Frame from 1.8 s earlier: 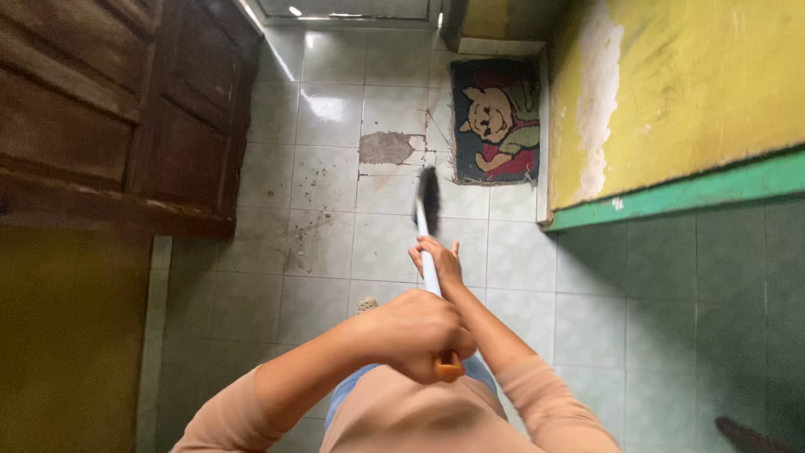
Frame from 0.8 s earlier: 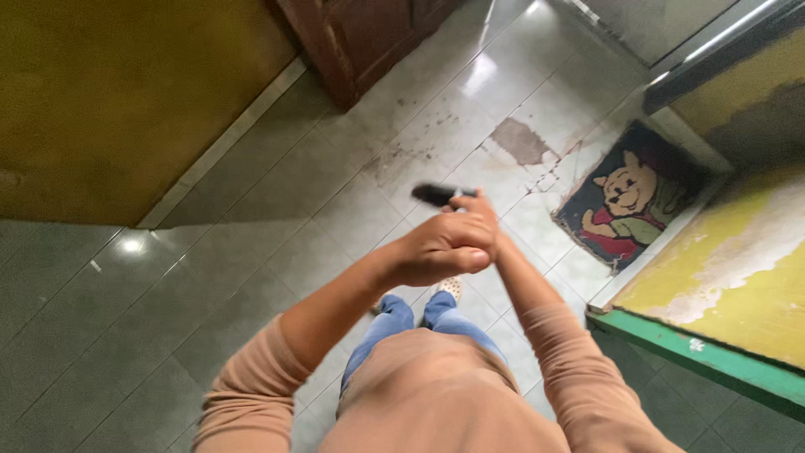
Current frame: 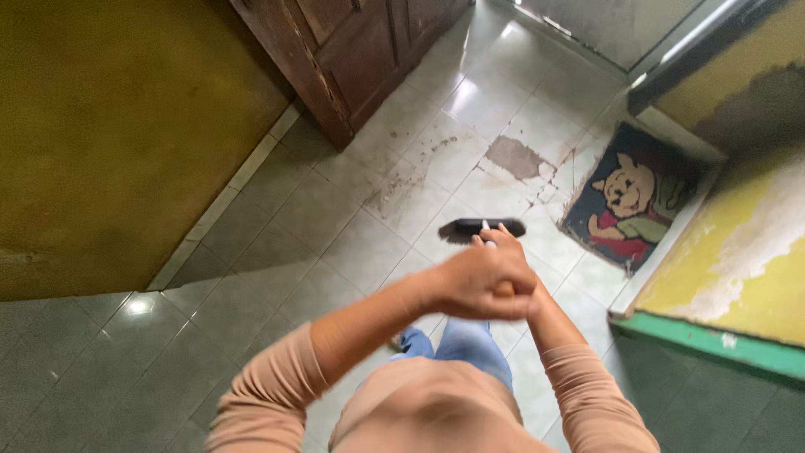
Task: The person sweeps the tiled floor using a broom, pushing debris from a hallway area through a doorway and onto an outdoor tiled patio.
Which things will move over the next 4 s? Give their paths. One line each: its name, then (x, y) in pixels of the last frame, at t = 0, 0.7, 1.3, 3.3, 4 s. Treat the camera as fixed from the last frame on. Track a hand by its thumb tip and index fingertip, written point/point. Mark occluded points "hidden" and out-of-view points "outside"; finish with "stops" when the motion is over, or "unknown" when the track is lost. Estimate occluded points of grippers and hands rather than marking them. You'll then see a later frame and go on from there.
broom with white handle and black bristles: (488, 242) (433, 209) (418, 183) (266, 194) (216, 137)
left hand: (537, 319)/(509, 308) (433, 75)/(441, 152) (458, 195)/(451, 209) (263, 212)/(271, 228) (151, 82)/(151, 117)
right hand: (472, 228)/(479, 237) (424, 244)/(423, 237) (437, 204)/(434, 202) (279, 227)/(293, 227) (282, 216)/(273, 210)

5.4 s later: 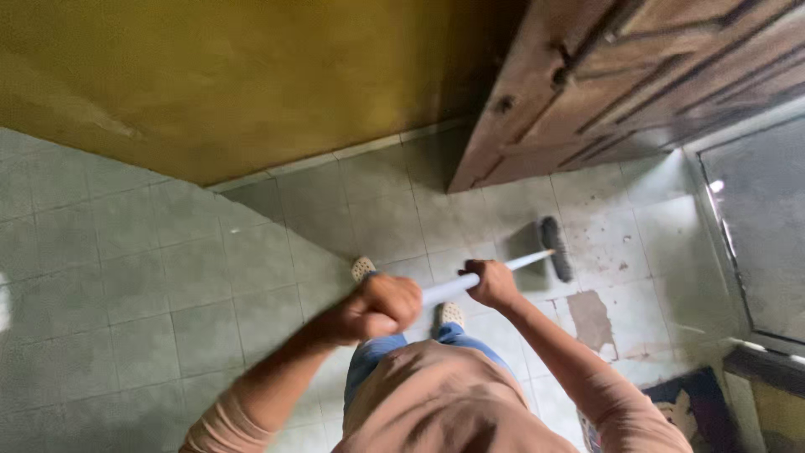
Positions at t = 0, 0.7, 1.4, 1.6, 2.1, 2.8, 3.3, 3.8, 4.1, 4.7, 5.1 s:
broom with white handle and black bristles: (468, 281) (351, 90) (446, 89) (404, 36) (488, 69) (375, 85) (295, 81) (383, 117) (351, 135) (283, 175) (300, 207)
left hand: (392, 328)/(386, 327) (252, 79)/(240, 79) (445, 84)/(442, 85) (387, 16)/(378, 23) (472, 62)/(470, 66) (314, 35)/(311, 38) (171, 26)/(154, 20) (335, 102)/(321, 101) (307, 118)/(290, 120) (149, 217)/(128, 219) (260, 271)/(240, 256)
right hand: (461, 276)/(465, 273) (377, 109)/(386, 115) (445, 97)/(459, 84) (404, 56)/(414, 50) (490, 79)/(500, 71) (402, 120)/(413, 112) (340, 124)/(351, 113) (401, 138)/(414, 132) (356, 157)/(369, 148) (315, 199)/(312, 188) (318, 219)/(317, 213)

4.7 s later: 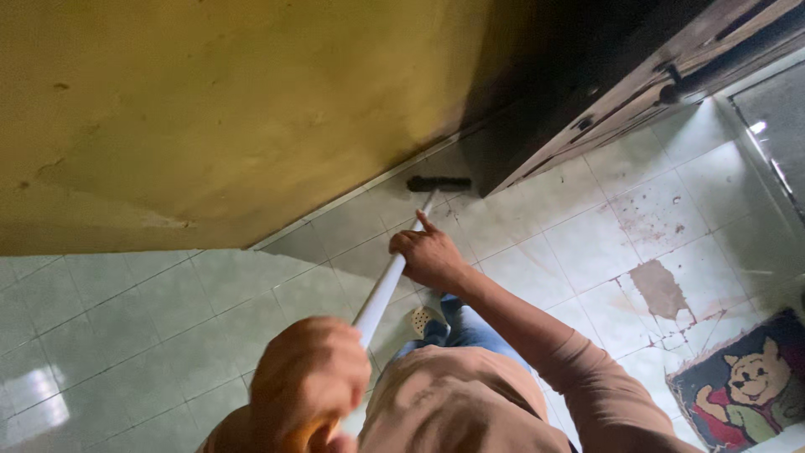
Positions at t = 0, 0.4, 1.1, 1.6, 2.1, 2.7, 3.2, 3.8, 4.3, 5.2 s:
broom with white handle and black bristles: (396, 264) (402, 282) (439, 294) (535, 348) (481, 414) (553, 369) (611, 355) (621, 327) (590, 426) (678, 387)
left hand: (368, 393)/(343, 397) (435, 388)/(411, 376) (482, 415)/(470, 411) outside outside outside outside (676, 429)/(650, 419) outside outside
right hand: (399, 262)/(395, 252) (397, 276)/(395, 271) (428, 269)/(424, 267) (504, 327)/(499, 326) (428, 394)/(437, 380) (515, 349)/(524, 341) (560, 327)/(573, 321) (577, 302)/(583, 299) (515, 370)/(519, 357) (613, 344)/(620, 341)

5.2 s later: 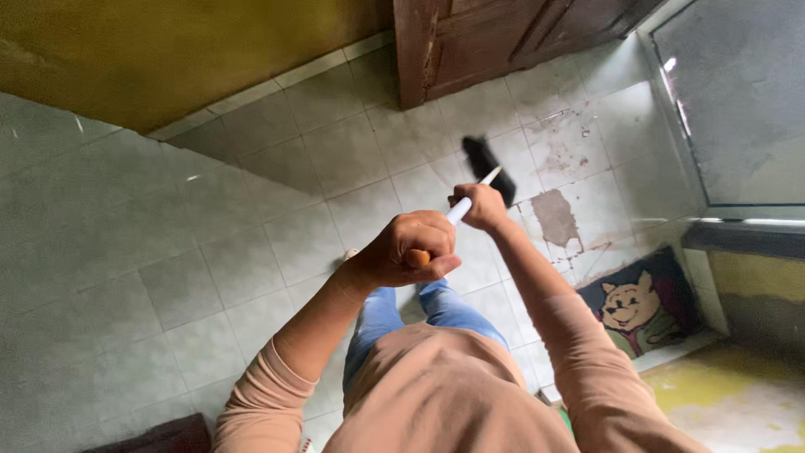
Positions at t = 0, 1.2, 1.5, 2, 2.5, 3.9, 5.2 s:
broom with white handle and black bristles: (460, 209) (456, 309) outside (490, 426) (626, 374) (545, 321) (636, 139)
left hand: (451, 269)/(426, 268) (417, 421)/(415, 419) outside outside outside outside outside
right hand: (447, 205)/(456, 204) (452, 275)/(463, 271) (384, 393)/(384, 378) (467, 363)/(475, 372) (559, 314)/(572, 315) (479, 307)/(483, 291) (541, 212)/(549, 200)

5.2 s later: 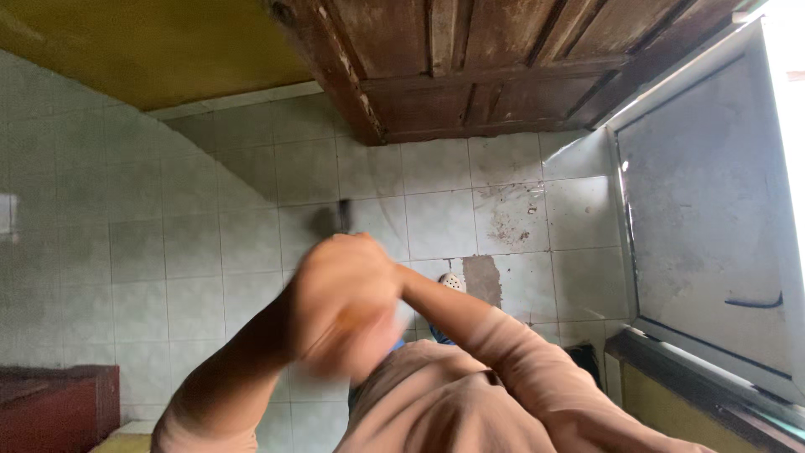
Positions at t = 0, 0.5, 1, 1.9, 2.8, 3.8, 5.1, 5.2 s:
broom with white handle and black bristles: (345, 229) (452, 212) (427, 210) (560, 196) (539, 167) (523, 234) (687, 335) (705, 346)
left hand: (383, 311)/(359, 314) (480, 298)/(440, 279) (520, 286)/(473, 254) (668, 264)/(614, 239) (558, 138)/(516, 111) (456, 222)/(476, 187) (745, 443)/(758, 400) outside/(804, 395)
right hand: (333, 270)/(349, 261) (434, 237)/(445, 229) (401, 231)/(412, 225) (508, 202)/(515, 198) (503, 179)/(513, 184) (508, 217)/(509, 233) (614, 289)/(615, 304) (626, 300)/(628, 316)

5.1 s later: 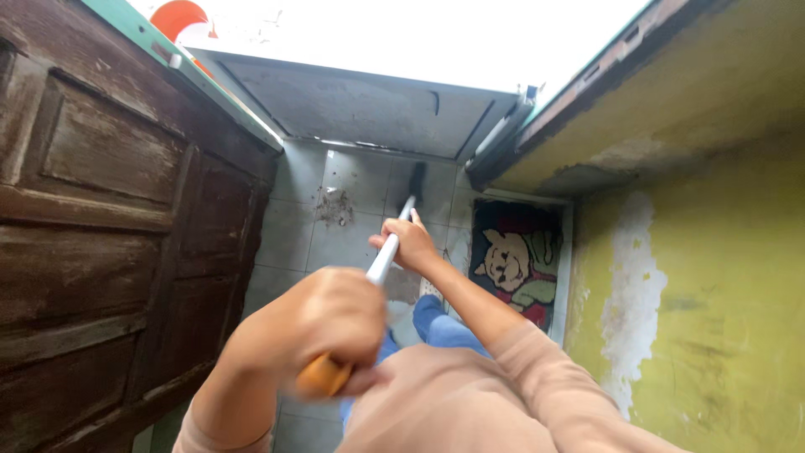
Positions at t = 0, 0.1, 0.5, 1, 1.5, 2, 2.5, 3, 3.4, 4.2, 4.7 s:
broom with white handle and black bristles: (387, 249) (395, 244) (378, 225) (259, 195) (247, 80) (273, 35) (278, 80) (316, 170) (312, 28) (319, 42) (366, 7)
left hand: (379, 374)/(343, 355) (368, 346)/(330, 338) (397, 276)/(359, 278) (103, 215)/(85, 255) outside/(148, 1) outside outside (314, 30)/(306, 52) outside outside outside
right hand: (376, 243)/(392, 243) (386, 239)/(403, 238) (371, 223)/(379, 224) (282, 210)/(304, 204) (276, 137)/(283, 130) (291, 118)/(289, 117) (300, 152)/(307, 143) (356, 219)/(354, 223) (337, 90)/(334, 91) (337, 100)/(335, 96) (388, 84)/(378, 81)

